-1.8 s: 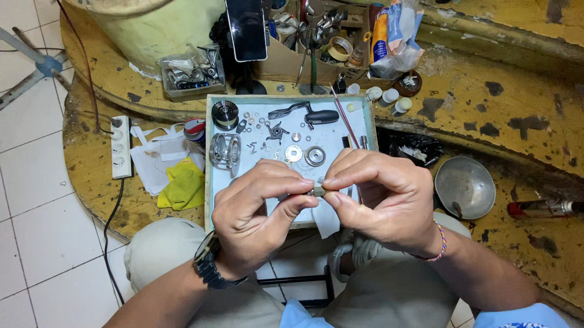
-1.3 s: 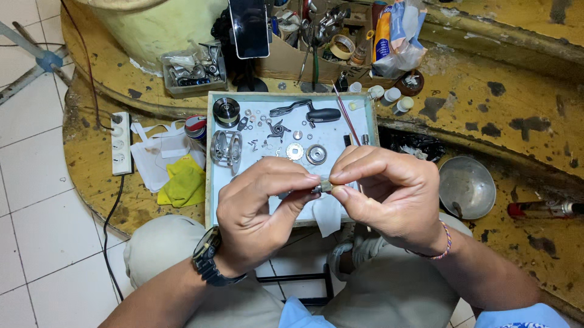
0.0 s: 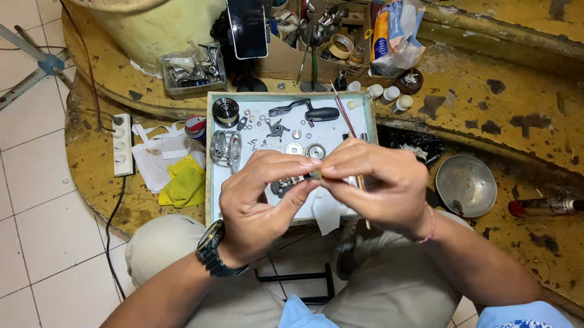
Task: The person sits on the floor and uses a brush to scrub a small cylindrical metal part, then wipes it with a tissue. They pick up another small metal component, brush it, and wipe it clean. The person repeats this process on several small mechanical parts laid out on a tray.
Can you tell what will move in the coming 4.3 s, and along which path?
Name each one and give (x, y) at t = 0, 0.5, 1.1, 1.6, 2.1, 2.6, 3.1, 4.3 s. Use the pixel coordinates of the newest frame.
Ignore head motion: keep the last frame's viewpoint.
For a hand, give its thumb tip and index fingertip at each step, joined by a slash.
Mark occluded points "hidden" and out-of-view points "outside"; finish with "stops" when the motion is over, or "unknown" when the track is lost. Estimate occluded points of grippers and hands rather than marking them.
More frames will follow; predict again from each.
small cylindrical metal pinion gear: (315, 174) (310, 157) (312, 169) (315, 174) (321, 172) (320, 174) (319, 173) hidden
wooden-handled brush: (359, 182) (358, 183) (387, 147) (374, 167) (378, 153) (376, 168) (390, 142) (368, 164)
left hand: (317, 181)/(310, 169) (308, 167)/(310, 144) (319, 179)/(312, 153) (327, 183)/(321, 156) stops
right hand: (318, 184)/(326, 174) (347, 165)/(362, 161) (392, 123)/(396, 121) (350, 179)/(340, 159) (363, 165)/(352, 153) (356, 180)/(350, 168) (374, 147)/(366, 141) (342, 176)/(335, 169)

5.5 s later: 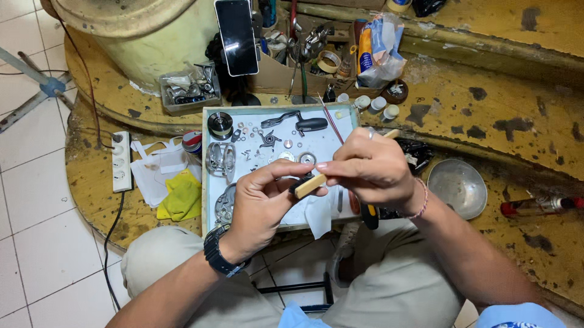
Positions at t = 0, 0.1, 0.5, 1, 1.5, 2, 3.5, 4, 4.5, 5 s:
small cylindrical metal pinion gear: hidden hidden (294, 163) (297, 172) (291, 164) (305, 168) (295, 164) (257, 134) (298, 172) (301, 179)
wooden-handled brush: (347, 163) (346, 160) (384, 152) (351, 201) (352, 206) stops
white tissue: (318, 211) (318, 211) (318, 211) (318, 211) (318, 203) (305, 191) (327, 205) stops
left hand: (315, 185)/(314, 164) (309, 185)/(309, 165) (291, 169)/(289, 150) (301, 179)/(294, 162) (295, 173)/(291, 152) (304, 175)/(302, 165) (297, 168)/(287, 158) (250, 134)/(247, 131) (297, 178)/(287, 172) (296, 184)/(292, 174)
right hand: (324, 179)/(320, 173) (330, 173)/(323, 167) (364, 133)/(367, 133) (339, 174)/(351, 173) (324, 180)/(318, 179) (301, 176)/(304, 172) (305, 163)/(299, 156) (322, 145)/(316, 149) (305, 176)/(302, 165) (310, 184)/(308, 177)

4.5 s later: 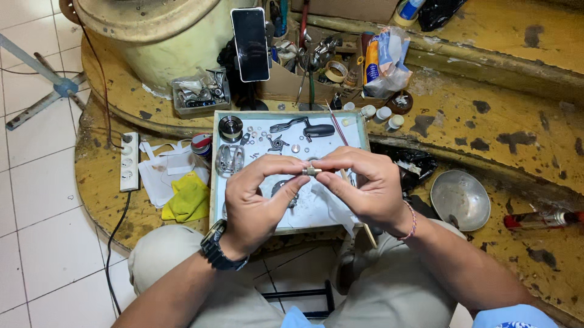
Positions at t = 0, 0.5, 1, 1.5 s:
small cylindrical metal pinion gear: (311, 171) (315, 178) (299, 164) (296, 163)
left hand: (311, 177)/(302, 170) (311, 182)/(307, 172) (297, 169)/(294, 160) (291, 163)/(293, 151)
right hand: (318, 176)/(315, 165) (323, 183)/(321, 176) (353, 144)/(350, 145) (350, 176)/(346, 168)

